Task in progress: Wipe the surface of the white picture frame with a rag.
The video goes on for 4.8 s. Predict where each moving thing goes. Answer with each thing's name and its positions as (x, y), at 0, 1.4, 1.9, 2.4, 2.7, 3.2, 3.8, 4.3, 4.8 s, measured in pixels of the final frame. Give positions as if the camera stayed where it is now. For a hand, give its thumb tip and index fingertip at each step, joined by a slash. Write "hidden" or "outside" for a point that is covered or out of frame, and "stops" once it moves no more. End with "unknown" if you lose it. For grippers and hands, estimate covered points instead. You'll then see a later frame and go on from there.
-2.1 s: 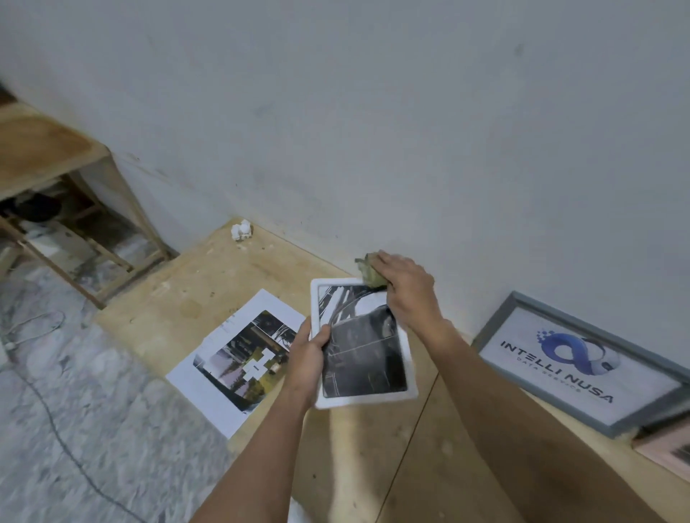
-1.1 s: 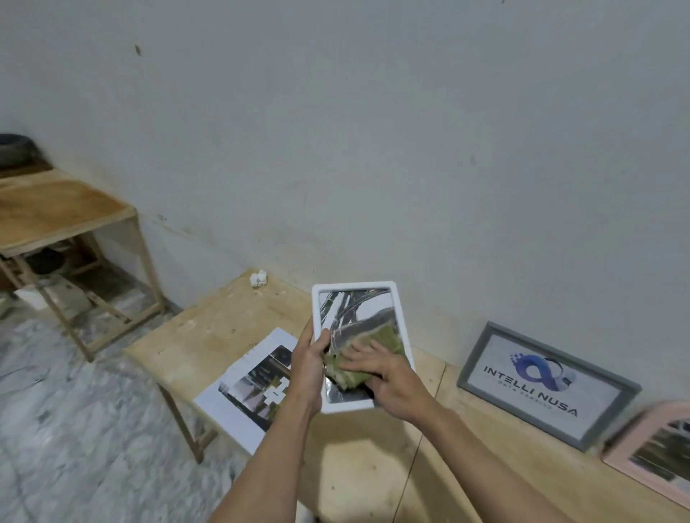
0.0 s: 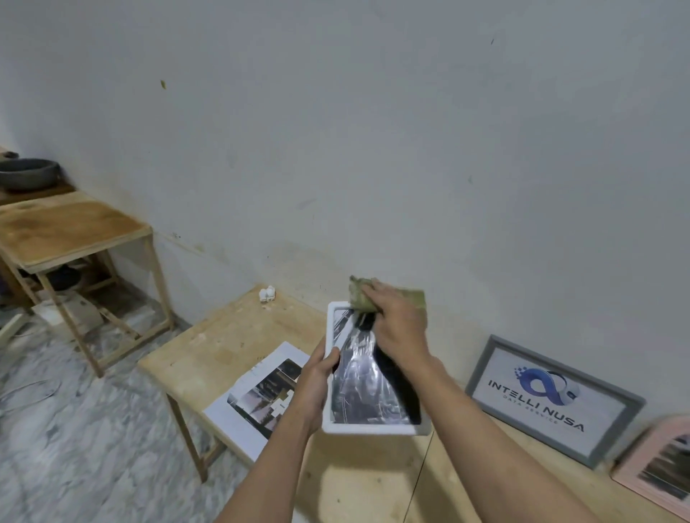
white picture frame: (374, 369) (342, 329) (337, 314) (371, 334) (340, 361) (369, 346) (325, 348) (315, 340) (354, 343)
green rag: (379, 295) (325, 392) (374, 335) (361, 301) (346, 403) (342, 309) (359, 278) (343, 382) (343, 270)
left hand: (338, 347)/(342, 329) (306, 317)/(304, 299) (304, 303)/(299, 285) (337, 320)/(340, 299) (307, 342)/(302, 326) (329, 338)/(333, 316) (287, 328)/(290, 310) (280, 324)/(278, 308) (311, 323)/(319, 307)
right hand: (382, 318)/(362, 286) (347, 398)/(324, 389) (389, 355)/(365, 339) (367, 327)/(343, 301) (367, 414)/(338, 402) (340, 330)/(323, 304) (373, 293)/(355, 276) (350, 397)/(326, 379) (346, 285)/(326, 262)

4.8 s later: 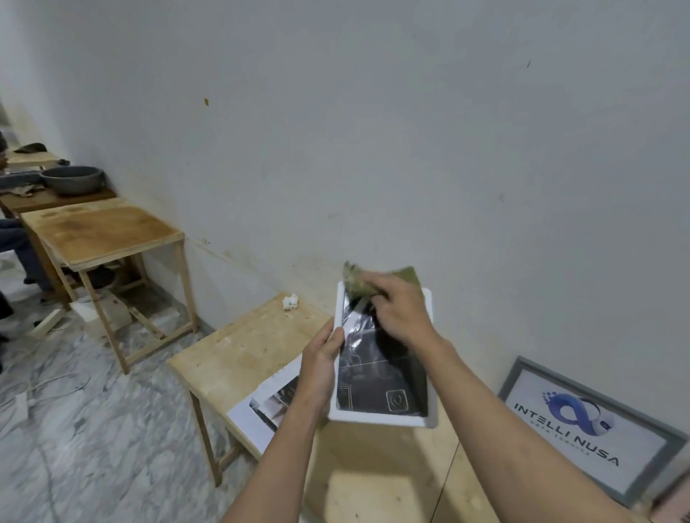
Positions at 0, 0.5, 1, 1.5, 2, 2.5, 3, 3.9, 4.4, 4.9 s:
white picture frame: (383, 355) (349, 364) (348, 358) (344, 346) (367, 360) (348, 372) (333, 353) (379, 353) (388, 367) (399, 382)
green rag: (375, 281) (356, 362) (344, 402) (382, 355) (364, 281) (330, 426) (350, 403) (375, 391) (438, 356) (441, 385)
left hand: (341, 332)/(350, 317) (310, 347)/(324, 344) (308, 344)/(321, 340) (306, 330)/(309, 321) (328, 332)/(330, 325) (310, 349)/(317, 341) (296, 338)/(294, 328) (353, 340)/(346, 333) (368, 351)/(363, 344) (379, 363)/(375, 362)
right hand: (377, 297)/(358, 273) (370, 366)/(347, 356) (345, 423)/(321, 411) (402, 368)/(374, 359) (382, 298)/(361, 276) (342, 422)/(315, 411) (360, 418)/(335, 408) (383, 403)/(362, 386) (438, 350)/(432, 342) (418, 391)/(426, 376)

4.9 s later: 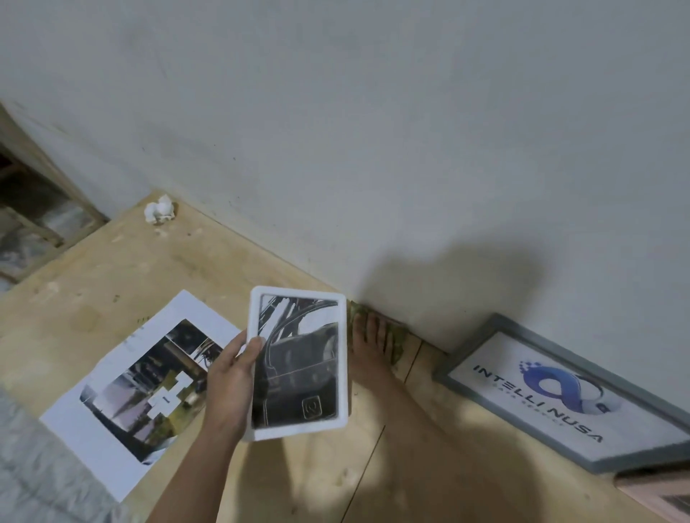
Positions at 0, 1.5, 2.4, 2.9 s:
white picture frame: (298, 362) outside outside outside
green rag: (377, 332) (566, 504) hidden hidden
left hand: (262, 338)/(261, 330) outside outside outside
right hand: (345, 344)/(360, 316) outside outside outside

